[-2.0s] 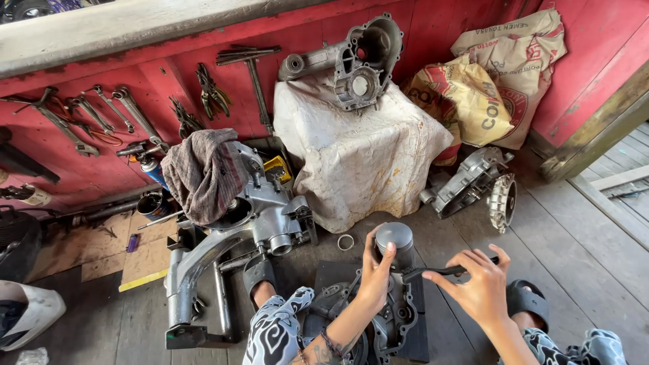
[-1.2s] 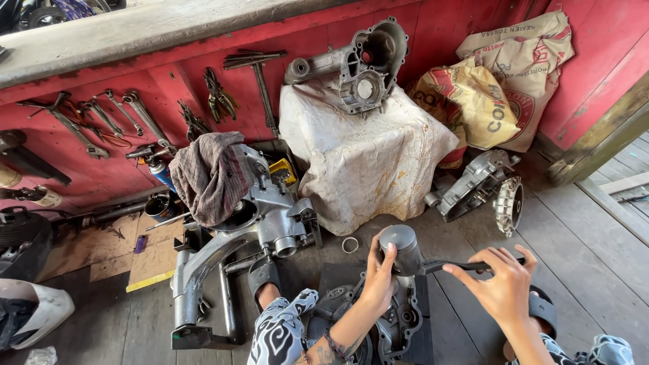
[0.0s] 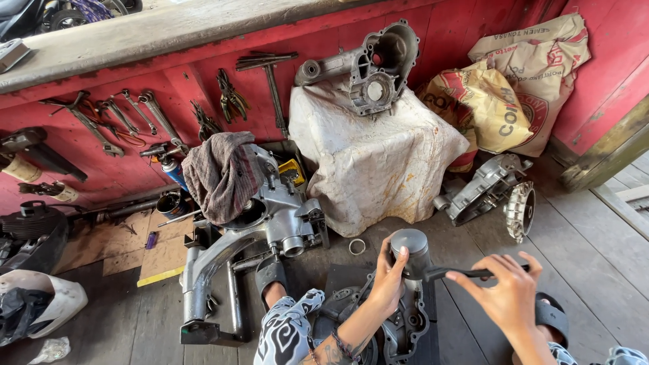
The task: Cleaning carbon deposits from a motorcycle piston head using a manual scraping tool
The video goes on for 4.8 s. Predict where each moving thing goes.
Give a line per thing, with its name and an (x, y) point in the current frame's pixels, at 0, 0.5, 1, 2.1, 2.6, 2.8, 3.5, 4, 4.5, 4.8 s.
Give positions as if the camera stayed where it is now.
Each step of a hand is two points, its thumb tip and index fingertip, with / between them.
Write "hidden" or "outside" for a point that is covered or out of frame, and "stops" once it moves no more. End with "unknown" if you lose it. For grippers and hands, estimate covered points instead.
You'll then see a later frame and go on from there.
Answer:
dark-handled metal scraper: (469, 274) (463, 277) (478, 275) (459, 279) (462, 279) (461, 280) (461, 282) (482, 274) (469, 282) (473, 282)
left hand: (406, 250)/(404, 234) (408, 249)/(405, 233) (408, 250)/(403, 235) (419, 257)/(407, 233) (417, 257)/(404, 230) (414, 258)/(404, 239) (425, 261)/(407, 248) (431, 266)/(411, 251) stops
right hand: (449, 276)/(474, 278) (439, 281)/(462, 280) (452, 271)/(479, 278) (436, 281)/(461, 282) (438, 280)/(464, 279) (439, 281)/(464, 279) (436, 281)/(464, 284) (458, 270)/(486, 275) stops

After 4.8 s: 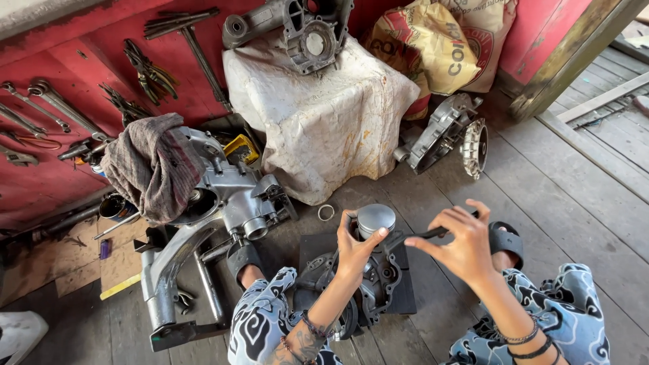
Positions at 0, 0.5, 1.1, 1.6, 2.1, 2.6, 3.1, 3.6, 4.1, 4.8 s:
silver piston: (375, 224) (375, 223) (376, 225) (379, 228) (384, 239) (386, 240) (382, 242) (384, 241) (379, 241) (371, 235)
dark-handled metal scraper: (431, 234) (433, 229) (423, 240) (435, 234) (437, 234) (430, 246) (431, 249) (437, 234) (422, 253) (420, 253)
left hand: (389, 225)/(370, 215) (388, 226)/(369, 218) (392, 228)/(373, 220) (390, 231)/(374, 221) (383, 230)/(380, 228) (373, 213)/(373, 224) (369, 206)/(373, 224) (372, 204)/(374, 217) (367, 214)/(376, 210) (352, 216)/(369, 212)
right hand: (414, 224)/(442, 224) (410, 232)/(436, 231) (402, 246)/(429, 242) (411, 238)/(439, 236) (416, 238)/(442, 237) (414, 256)/(434, 247) (409, 257)/(433, 248) (413, 250)/(438, 242) (408, 252)/(435, 246) (399, 263)/(425, 255)

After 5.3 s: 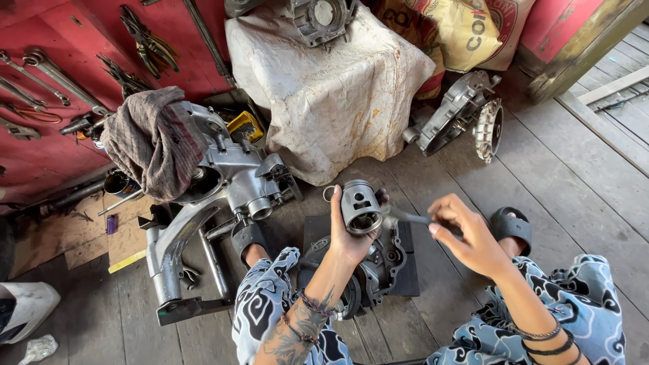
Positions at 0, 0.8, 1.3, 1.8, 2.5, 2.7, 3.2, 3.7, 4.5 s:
silver piston: (360, 207) (364, 204) (372, 220) (387, 272) (413, 267) (417, 264) (411, 261) (409, 264) (385, 243)
dark-handled metal scraper: (416, 219) (422, 226) (420, 217) (376, 247) (407, 238) (412, 235) (405, 235) (403, 240) (393, 229)
left hand: (335, 184)/(370, 189) (339, 186)/(366, 192) (360, 199)/(351, 204) (355, 255)/(371, 250) (276, 277)/(271, 278) (261, 264)/(258, 263) (261, 270)/(257, 267) (270, 266)/(267, 265) (367, 266)/(354, 229)
right hand: (430, 226)/(431, 214) (439, 231)/(433, 225) (411, 231)/(407, 215) (371, 273)/(387, 255) (402, 264)/(411, 241) (407, 260)/(415, 238) (401, 260)/(407, 235) (398, 264)/(405, 240) (373, 248)/(394, 231)

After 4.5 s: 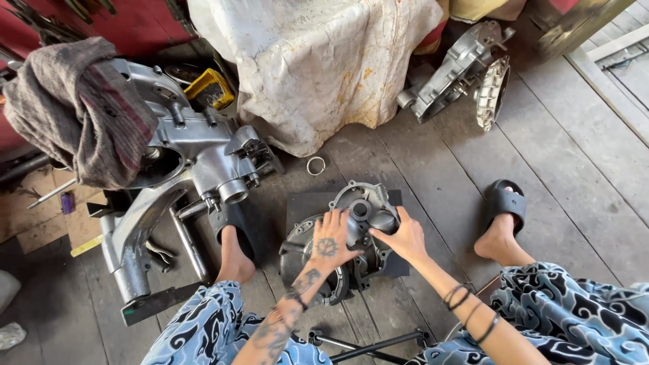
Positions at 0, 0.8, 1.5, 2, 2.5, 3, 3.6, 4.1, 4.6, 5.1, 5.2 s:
silver piston: (382, 225) (369, 229) (363, 213) hidden hidden hidden hidden (368, 251) stops
silver piston: (351, 231) (347, 211) (333, 188) (356, 218) (352, 193) (347, 203) (361, 206) (359, 194) (362, 203) (360, 210) (364, 211)
dark-handled metal scraper: (391, 210) hidden hidden hidden hidden hidden hidden (402, 168) (408, 219) (422, 199) (412, 220)
left hand: (362, 251)/(348, 212) (354, 225)/(344, 198) (316, 173)/(340, 179) (356, 217)/(368, 212) (356, 210)/(351, 196) (360, 261)/(350, 230) (379, 205)/(355, 201) (369, 178)/(354, 178) (353, 169)/(349, 180) (347, 174)/(347, 189) (358, 174)/(350, 188)
right hand: (370, 232)/(391, 212) (359, 241)/(378, 224) (353, 234)/(378, 213) (380, 234)/(387, 206) (350, 309)/(359, 266) (283, 360)/(261, 357) (406, 242)/(411, 217) (415, 193)/(404, 189) (396, 220)/(410, 221) (407, 203)/(428, 208) (390, 230)/(409, 225)

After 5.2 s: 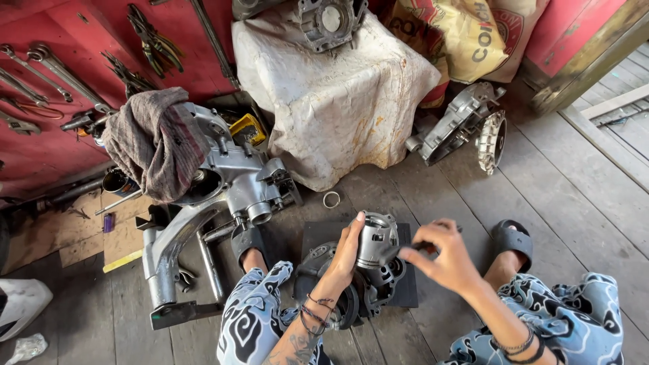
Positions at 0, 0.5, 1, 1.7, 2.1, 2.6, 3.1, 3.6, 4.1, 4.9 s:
dark-handled metal scraper: (418, 245) (419, 237) (427, 233) (421, 232) (424, 229) (425, 228) (419, 235) (408, 250) (414, 238) (423, 230)
left hand: (372, 203)/(364, 219) (374, 220)/(382, 229) (375, 218)/(370, 220) (377, 222)/(367, 219) (377, 222)/(366, 213) (380, 212)/(363, 216) (388, 218)/(368, 214) (369, 220)/(377, 222) (382, 232)/(382, 226) (363, 217)/(373, 207)
right hand: (398, 253)/(415, 250) (409, 242)/(424, 242) (413, 238)/(428, 240) (402, 240)/(423, 240) (406, 237)/(427, 237) (409, 232)/(433, 240) (401, 240)/(426, 245) (392, 258)/(411, 260) (409, 244)/(412, 253) (418, 231)/(430, 236)

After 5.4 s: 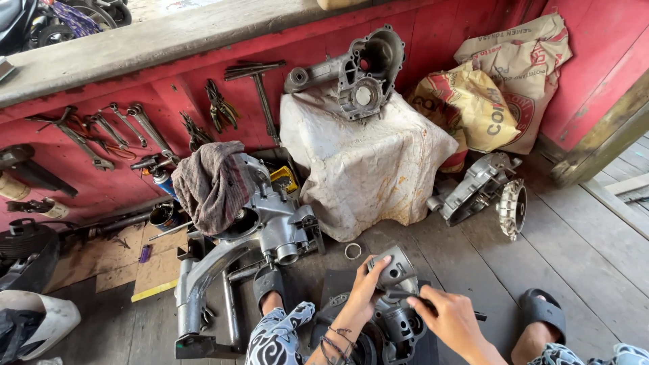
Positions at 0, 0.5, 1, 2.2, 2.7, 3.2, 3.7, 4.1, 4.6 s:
silver piston: (392, 270) (408, 281) (398, 285) (390, 284) (393, 287) stops
dark-handled metal scraper: (421, 299) (455, 270) (431, 281) (417, 301) (425, 289) (432, 289) (421, 300) (425, 290) (420, 302)
left hand: (385, 259)/(387, 260) (409, 286)/(381, 247) (391, 262)/(393, 262) (378, 259)/(397, 260) (380, 261)/(406, 261) (383, 262)/(406, 264) (385, 264)/(397, 262) (392, 262)/(391, 272) (387, 260)/(388, 270)
right hand: (413, 301)/(424, 302) (457, 275)/(458, 281) (435, 287)/(441, 293) (416, 307)/(420, 308) (423, 303)/(422, 298) (428, 294)/(435, 299) (413, 307)/(422, 307) (426, 295)/(435, 296) (413, 313)/(420, 313)

